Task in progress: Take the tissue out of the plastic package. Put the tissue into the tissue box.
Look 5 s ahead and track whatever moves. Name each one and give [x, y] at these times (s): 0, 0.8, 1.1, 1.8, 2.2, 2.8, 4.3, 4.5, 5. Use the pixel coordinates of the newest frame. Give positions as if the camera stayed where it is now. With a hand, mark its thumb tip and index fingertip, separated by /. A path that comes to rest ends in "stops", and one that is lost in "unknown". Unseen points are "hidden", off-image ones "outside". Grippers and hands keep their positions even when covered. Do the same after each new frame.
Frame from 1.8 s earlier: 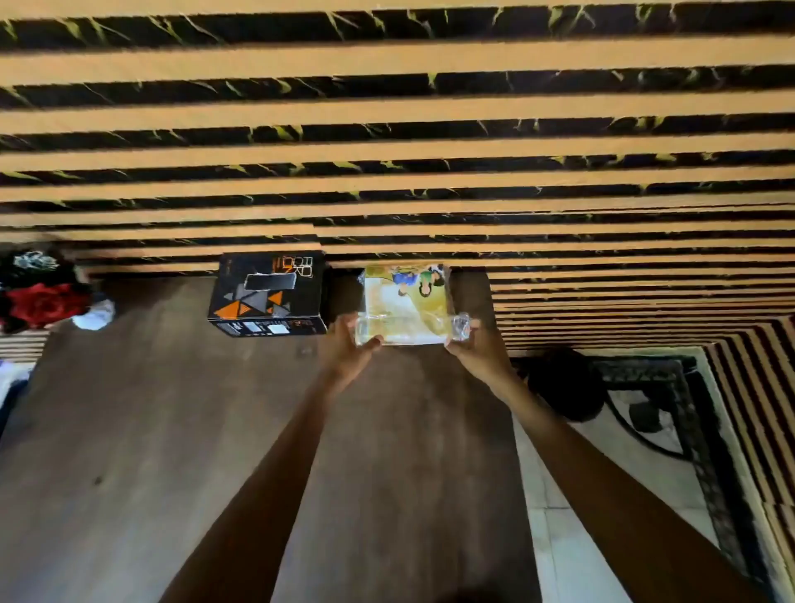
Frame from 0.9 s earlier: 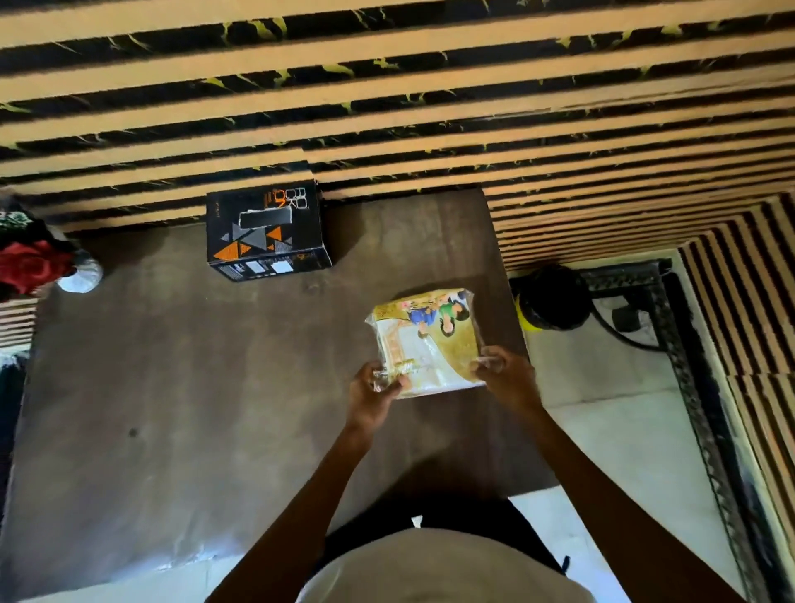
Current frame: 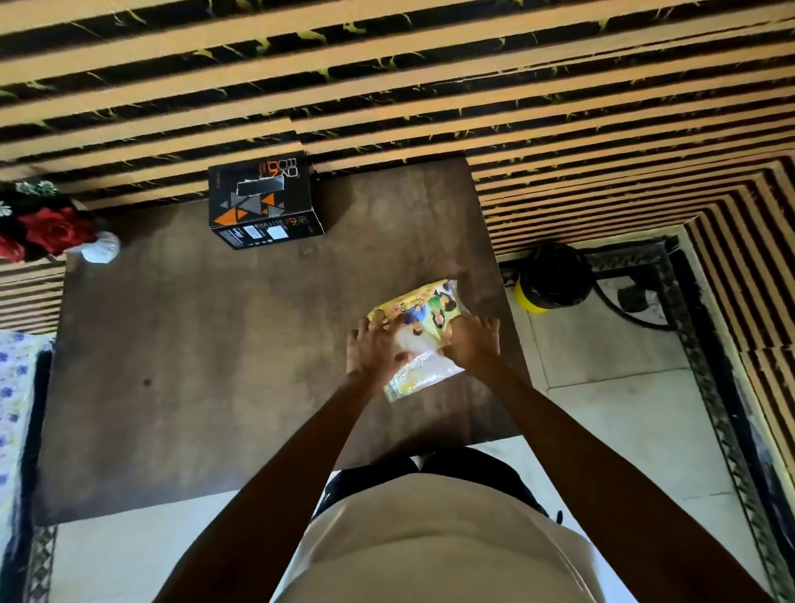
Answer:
clear and yellow plastic package: [419, 333] [427, 324] [429, 325] [432, 319] [431, 324] [430, 338] [423, 281] [415, 280] [415, 280]
stack of white tissues with orange border: [420, 347] [427, 330] [429, 331] [432, 325] [435, 336] [424, 342] [435, 363] stops
left hand: [411, 356]/[402, 315] [466, 363]/[449, 361] [458, 363]/[454, 365] [460, 348]/[458, 350] [422, 340]/[427, 339] [369, 329]/[365, 330] [348, 301]/[342, 299] [315, 285]/[310, 281] [221, 221]/[188, 215]
right hand: [437, 346]/[454, 333] [490, 335]/[485, 349] [500, 322]/[497, 333] [460, 343]/[466, 345] [459, 342]/[452, 343] [445, 335]/[451, 330] [449, 310]/[465, 286] [390, 267]/[404, 258] [287, 203]/[325, 195]

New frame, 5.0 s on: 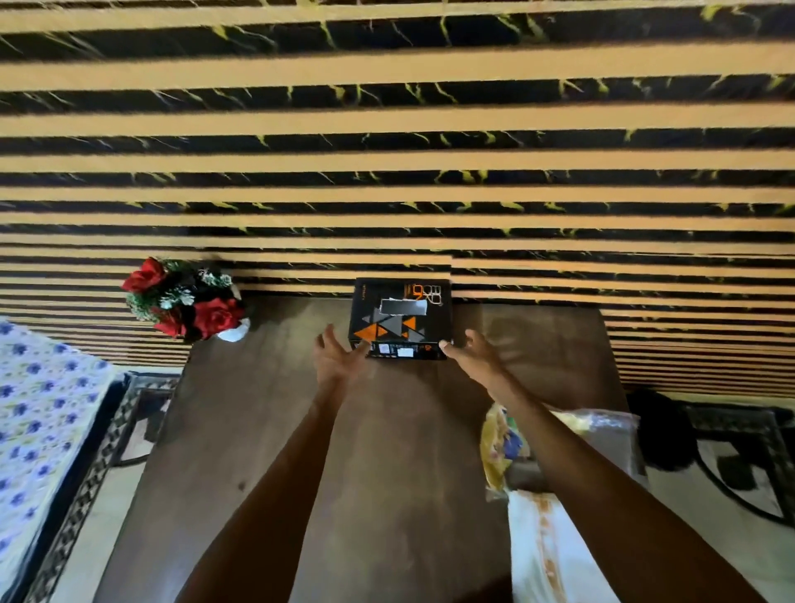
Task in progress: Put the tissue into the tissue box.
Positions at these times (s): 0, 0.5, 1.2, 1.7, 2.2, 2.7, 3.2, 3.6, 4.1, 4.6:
stack of white tissues with orange border: [555, 550] [555, 550] [555, 550] [555, 550] [555, 550] [555, 550] [555, 550] [555, 550] [555, 550] [571, 557]
black box with orange triangles: [400, 318] [394, 359] [371, 441] [373, 439] [374, 437] [349, 426] [349, 424] [352, 423] [347, 418] [369, 457]
left hand: [367, 341]/[333, 326] [362, 389]/[349, 385] [397, 522]/[390, 433] [402, 510]/[398, 442] [407, 511]/[395, 442] [324, 491]/[356, 449] [398, 464]/[368, 455] [413, 519]/[405, 458] [382, 498]/[396, 460] [415, 542]/[431, 511]
right hand: [439, 340]/[467, 330] [422, 399]/[445, 374] [412, 530]/[445, 416] [414, 520]/[441, 414] [440, 515]/[466, 457] [429, 483]/[435, 475] [437, 432]/[423, 408] [439, 409]/[450, 403] [466, 461]/[461, 444] [586, 571]/[659, 562]

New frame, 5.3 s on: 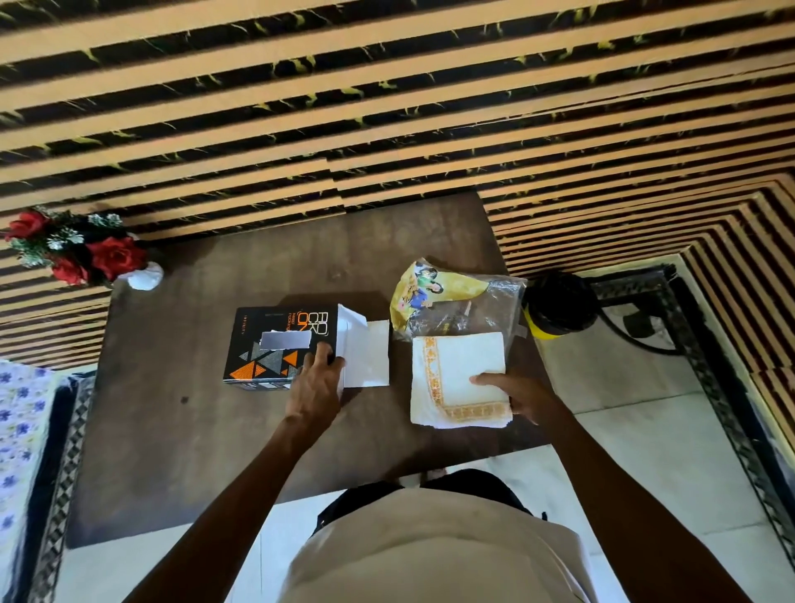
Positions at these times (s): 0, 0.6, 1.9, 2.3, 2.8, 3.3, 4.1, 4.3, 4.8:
stack of white tissues with orange border: [460, 379] [434, 349] [367, 348] [366, 351] [361, 353] [348, 356] [341, 349] [341, 342] hidden
black box with orange triangles: [283, 346] [279, 343] [269, 346] [270, 346] [266, 342] stops
left hand: [341, 388]/[341, 366] [338, 382]/[340, 340] [330, 347]/[334, 315] [332, 346]/[333, 347] [324, 399]/[328, 329] [317, 403]/[313, 339] [280, 361]/[220, 319] stops
right hand: [470, 383]/[472, 383] [453, 351]/[446, 341] [387, 338]/[381, 335] [370, 357]/[373, 348] [365, 358]/[365, 351] [343, 361]/[359, 358] [315, 369]/[342, 353] [313, 375]/[327, 361] [318, 364]/[315, 354]

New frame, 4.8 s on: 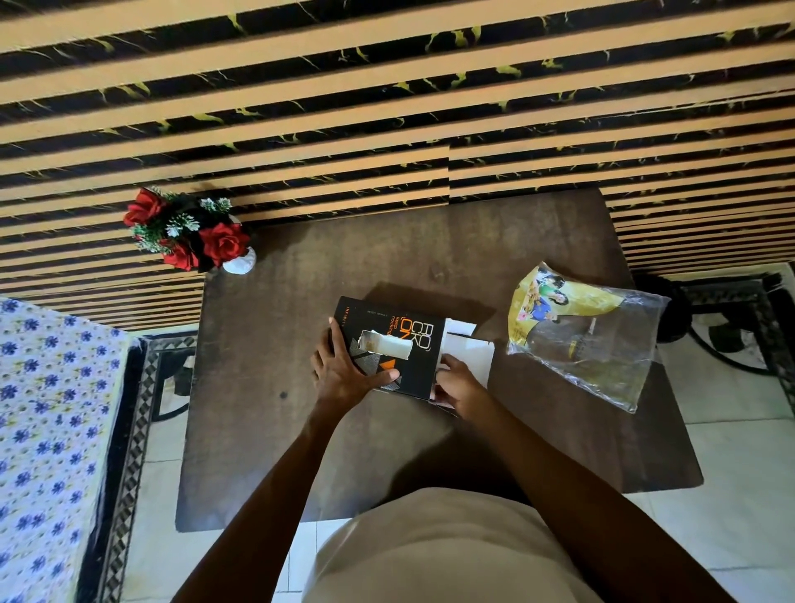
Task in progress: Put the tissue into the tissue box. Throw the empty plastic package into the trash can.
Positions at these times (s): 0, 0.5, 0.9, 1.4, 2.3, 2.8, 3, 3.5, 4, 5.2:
clear and yellow plastic package: [586, 332] [586, 332] [586, 332] [586, 332] [586, 332] [586, 332] [586, 332] [586, 332] [587, 334] [747, 318]
black box with orange triangles: [386, 348] [382, 349] [378, 352] [379, 353] [383, 352] [384, 334] [392, 276] [397, 223] stops
left hand: [398, 373]/[332, 320] [400, 369]/[326, 331] [424, 346]/[423, 283] [415, 341]/[429, 324] [368, 339]/[315, 319] [355, 328]/[344, 322] [362, 266]/[347, 264] [371, 210]/[358, 208] [498, 295]/[479, 281] outside
right hand: [428, 374]/[423, 363] [460, 378]/[456, 375] [448, 370]/[447, 376] [462, 361]/[496, 345] [436, 347]/[443, 335] [418, 344]/[434, 317] [426, 287]/[444, 256] [436, 234]/[447, 206] [551, 303]/[566, 286] outside

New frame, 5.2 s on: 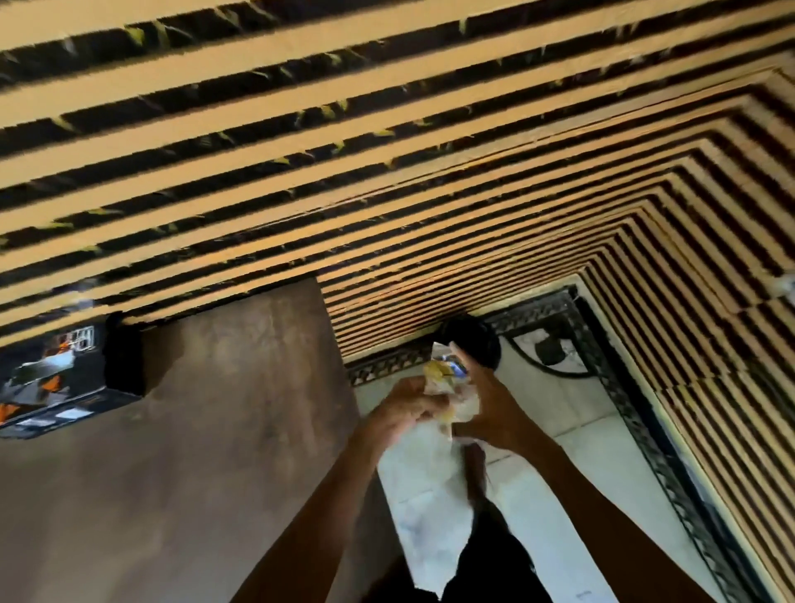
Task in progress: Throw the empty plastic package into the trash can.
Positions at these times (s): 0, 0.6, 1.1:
clear and yellow plastic package: [451, 385] [470, 340] [456, 350]
left hand: [449, 408]/[455, 391] [468, 346]/[463, 342] [443, 354]/[438, 349]
right hand: [439, 428]/[451, 351] [476, 342]/[484, 332] [465, 354]/[462, 351]

